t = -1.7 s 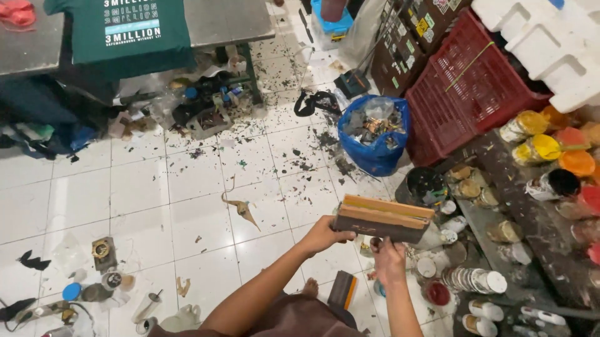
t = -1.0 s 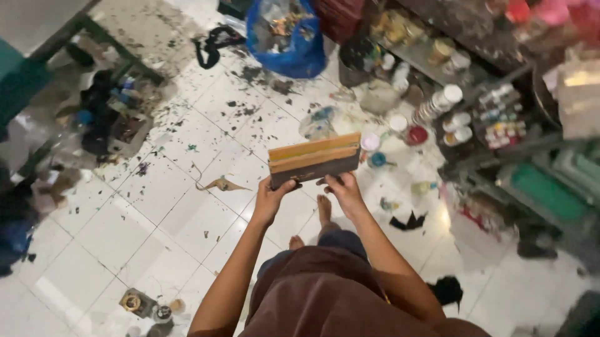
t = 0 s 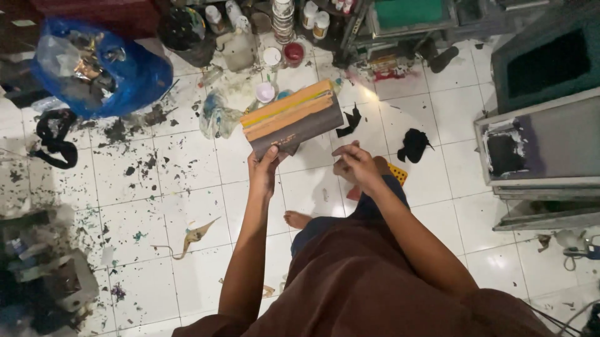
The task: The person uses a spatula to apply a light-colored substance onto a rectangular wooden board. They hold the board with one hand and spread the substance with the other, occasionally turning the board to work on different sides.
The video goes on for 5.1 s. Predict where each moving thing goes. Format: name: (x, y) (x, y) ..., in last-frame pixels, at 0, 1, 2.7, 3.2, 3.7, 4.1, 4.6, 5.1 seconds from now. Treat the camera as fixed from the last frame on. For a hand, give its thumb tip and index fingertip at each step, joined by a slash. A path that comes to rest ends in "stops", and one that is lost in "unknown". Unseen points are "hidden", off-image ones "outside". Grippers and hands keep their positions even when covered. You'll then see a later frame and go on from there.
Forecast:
large dark wooden squeegee with orange-smeared blade: (292, 118) (341, 56) (329, 88) (334, 96) (337, 93) (351, 82) (357, 78) (369, 76)
red and yellow plastic step stool: (394, 175) (394, 175) hidden hidden (368, 180) (373, 173) stops
left hand: (278, 142)/(278, 142) (332, 75)/(336, 74) unknown
right hand: (343, 154)/(337, 150) (358, 57)/(354, 56) (340, 85)/(337, 84) (346, 93)/(354, 97) (351, 91)/(354, 93) (365, 82)/(371, 85) (370, 79)/(375, 82) (379, 80)/(382, 82)

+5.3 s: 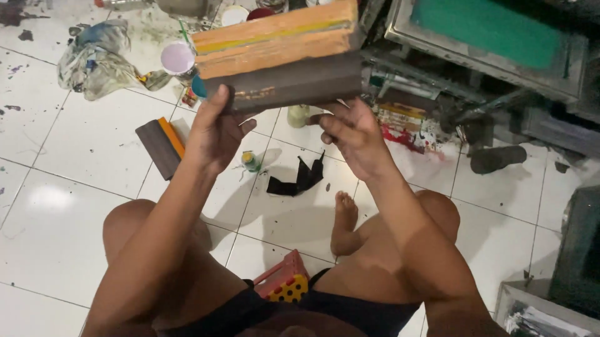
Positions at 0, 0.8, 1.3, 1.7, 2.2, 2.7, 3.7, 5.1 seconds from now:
large dark wooden squeegee with orange-smeared blade: (277, 58) (262, 100) (258, 116) (273, 124) (297, 105) (280, 121) (275, 135) (286, 168)
left hand: (222, 85)/(238, 95) (215, 115)/(225, 128) (213, 126)/(227, 140) (199, 120)/(244, 137) (245, 138)/(213, 110) (244, 133)/(230, 117) (242, 128)/(228, 114) (280, 176)/(275, 159)
right hand: (320, 121)/(323, 94) (293, 121)/(293, 114) (297, 132)/(290, 124) (310, 128)/(303, 117) (333, 115)/(329, 105) (329, 126)/(320, 111) (302, 139)/(307, 123) (288, 170)/(286, 156)

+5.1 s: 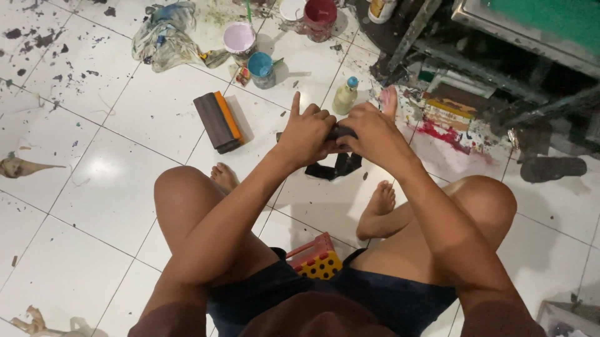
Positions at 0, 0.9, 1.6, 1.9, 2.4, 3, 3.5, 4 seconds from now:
large dark wooden squeegee with orange-smeared blade: (339, 136) (278, 63) (280, 62) (280, 56) (267, 53) outside hidden outside
left hand: (333, 143)/(330, 127) (268, 66)/(265, 72) (271, 67)/(269, 69) (269, 71)/(266, 67) (261, 52)/(259, 61) outside unknown
right hand: (342, 138)/(341, 125) (362, 91)/(366, 82) (321, 119)/(327, 104) (322, 124)/(338, 100) (318, 103)/(320, 79) outside outside outside

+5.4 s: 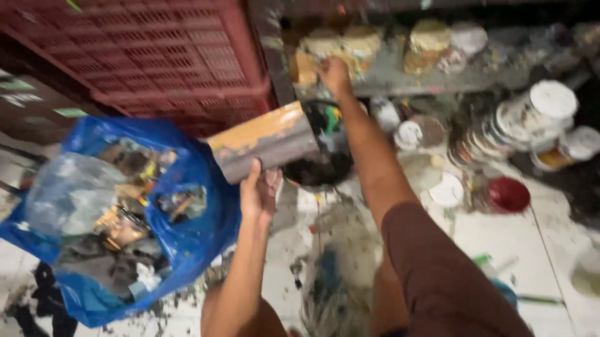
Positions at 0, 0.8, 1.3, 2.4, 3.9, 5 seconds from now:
large dark wooden squeegee with orange-smeared blade: (262, 142) (264, 130) (264, 127) (284, 130) (303, 139) (312, 147)
paint-covered orange spatula: (309, 67) (339, 77) (359, 88) (384, 118) (361, 126) (341, 126)
left hand: (256, 163)/(256, 155) (259, 147)/(253, 142) (260, 144)/(253, 145) (279, 140)/(275, 144) (305, 153)/(297, 152) (312, 155)/(309, 166)
right hand: (318, 68)/(321, 69) (357, 77)/(366, 84) (367, 81)/(379, 95) (445, 126)/(437, 125) (420, 134)/(412, 134) (398, 137)/(392, 138)

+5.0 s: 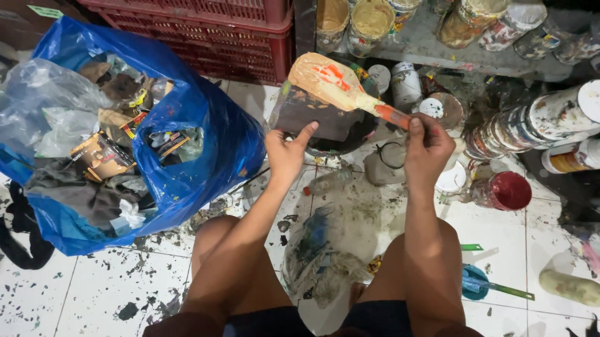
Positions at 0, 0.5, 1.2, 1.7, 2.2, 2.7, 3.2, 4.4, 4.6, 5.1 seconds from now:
large dark wooden squeegee with orange-smeared blade: (317, 112) (292, 90) (296, 96) (302, 101) (310, 97) (295, 91) (297, 95) (261, 88) stops
paint-covered orange spatula: (354, 94) (392, 102) (389, 109) (371, 113) (351, 113) (402, 108) (397, 109) (378, 25) (355, 46) (356, 45)
left hand: (315, 122)/(309, 133) (289, 109)/(284, 106) (285, 118)/(277, 115) (294, 123)/(287, 116) (303, 117)/(294, 106) (283, 110)/(275, 107) (284, 114)/(263, 98) (257, 97)/(251, 104) (253, 96)/(248, 103) (249, 102)/(245, 108)
right hand: (416, 119)/(409, 119) (459, 116)/(452, 121) (456, 114)/(447, 114) (442, 114)/(433, 116) (423, 117)/(414, 117) (476, 117)/(468, 122) (471, 116)/(460, 121) (411, 40)/(414, 41) (374, 51)/(364, 42) (379, 69)/(374, 66)

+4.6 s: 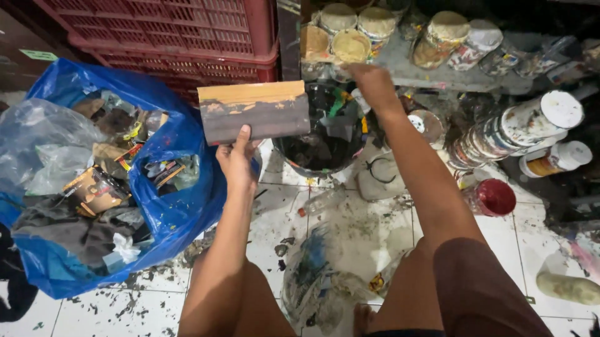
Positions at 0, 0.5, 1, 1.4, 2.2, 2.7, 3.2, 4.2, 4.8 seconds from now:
large dark wooden squeegee with orange-smeared blade: (254, 112) (253, 115) (266, 108) (276, 110) (282, 114) (292, 118) (292, 120) (288, 123) (288, 125)
paint-covered orange spatula: (339, 71) (340, 70) (391, 82) (387, 105) (369, 107) (354, 110) (346, 110) (338, 110) (326, 113)
left hand: (249, 120)/(244, 127) (246, 126)/(241, 132) (256, 127)/(251, 120) (266, 129)/(259, 123) (274, 132)/(268, 148) (284, 136)/(260, 162) (283, 144)/(277, 142) (279, 147)/(272, 141) (285, 144)/(278, 139)
right hand: (357, 75)/(347, 67) (363, 90)/(358, 88) (451, 112)/(456, 106) (444, 120)/(445, 116) (430, 119)/(429, 115) (418, 121)/(416, 116) (410, 122)/(408, 119) (397, 122)/(396, 118) (381, 127)/(381, 121)

